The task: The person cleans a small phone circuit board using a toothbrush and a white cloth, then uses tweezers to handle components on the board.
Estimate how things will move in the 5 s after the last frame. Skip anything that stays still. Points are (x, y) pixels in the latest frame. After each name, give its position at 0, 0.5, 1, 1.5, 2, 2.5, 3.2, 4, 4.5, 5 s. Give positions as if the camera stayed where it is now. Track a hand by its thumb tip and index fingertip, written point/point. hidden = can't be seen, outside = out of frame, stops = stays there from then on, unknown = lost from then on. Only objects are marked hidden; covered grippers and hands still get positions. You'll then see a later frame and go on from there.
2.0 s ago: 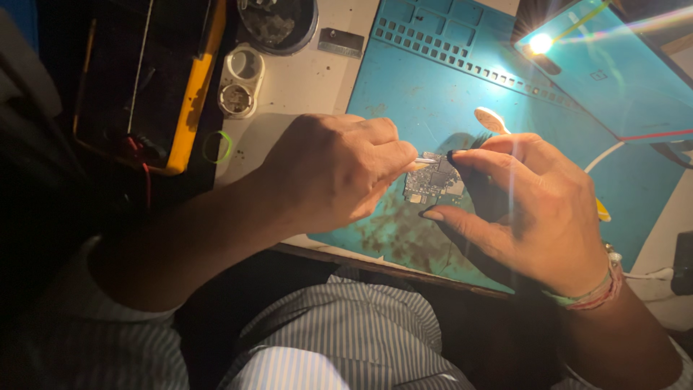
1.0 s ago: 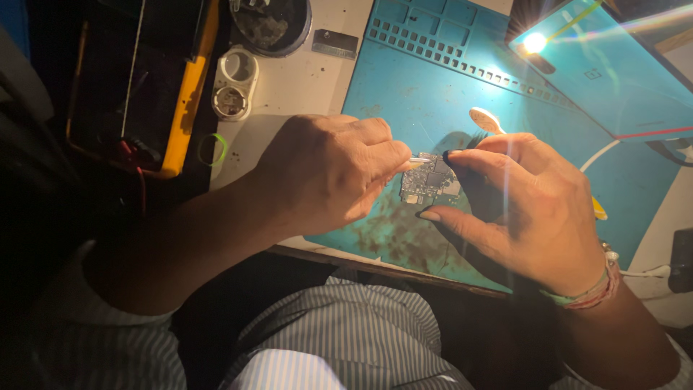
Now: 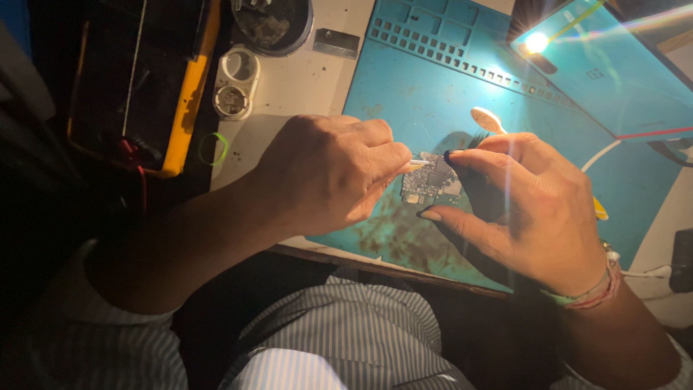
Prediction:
metal tweezers: (416, 164) (415, 164) (415, 163) (400, 125) (403, 156) (405, 165) stops
left hand: (398, 179)/(395, 163) (397, 178)/(395, 162) (398, 178)/(396, 162) (395, 135)/(396, 117) (401, 168)/(402, 151) (395, 177)/(391, 162) stops

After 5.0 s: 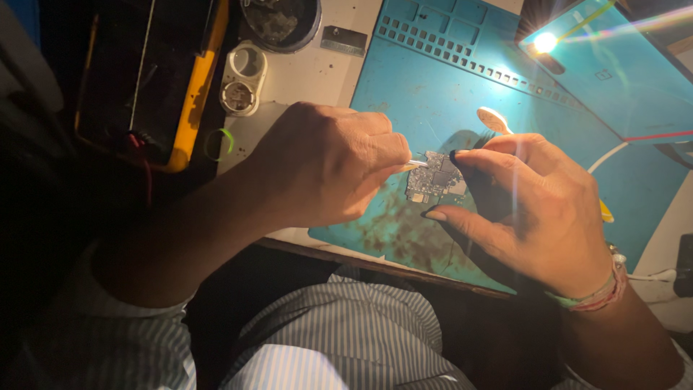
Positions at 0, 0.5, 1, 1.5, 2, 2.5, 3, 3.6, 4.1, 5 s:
left hand: (400, 176)/(397, 164) (397, 174)/(394, 162) (394, 175)/(394, 161) (391, 169)/(389, 158) (398, 171)/(397, 158) (396, 171)/(395, 159) (394, 170)/(395, 159) (393, 169)/(395, 158) (395, 165)/(391, 157) (389, 167)/(395, 158)

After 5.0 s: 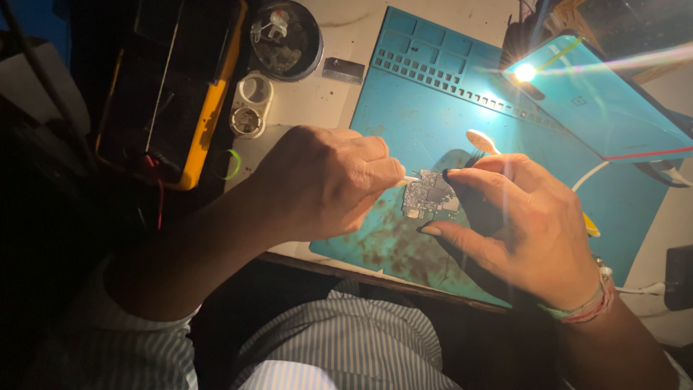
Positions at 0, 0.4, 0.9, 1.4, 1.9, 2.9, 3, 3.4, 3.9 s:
metal tweezers: (406, 180) (406, 177) (421, 165) (433, 197) (437, 213) (581, 198) (563, 196) (517, 200) (515, 191)
left hand: (386, 186)/(392, 178) (391, 185)/(388, 176) (407, 182)/(414, 153) (420, 207)/(422, 177) (415, 235)/(449, 194) (395, 223)/(423, 153) (399, 222)/(429, 155) (397, 215)/(428, 161) (389, 210)/(414, 162)
right hand: (434, 230)/(456, 174) (434, 230)/(458, 174) (436, 225)/(473, 168) (474, 201)/(478, 185) (452, 217)/(461, 196) (547, 173)/(527, 143) (531, 175)/(519, 146) (481, 199)/(482, 177) (484, 190)/(483, 185)

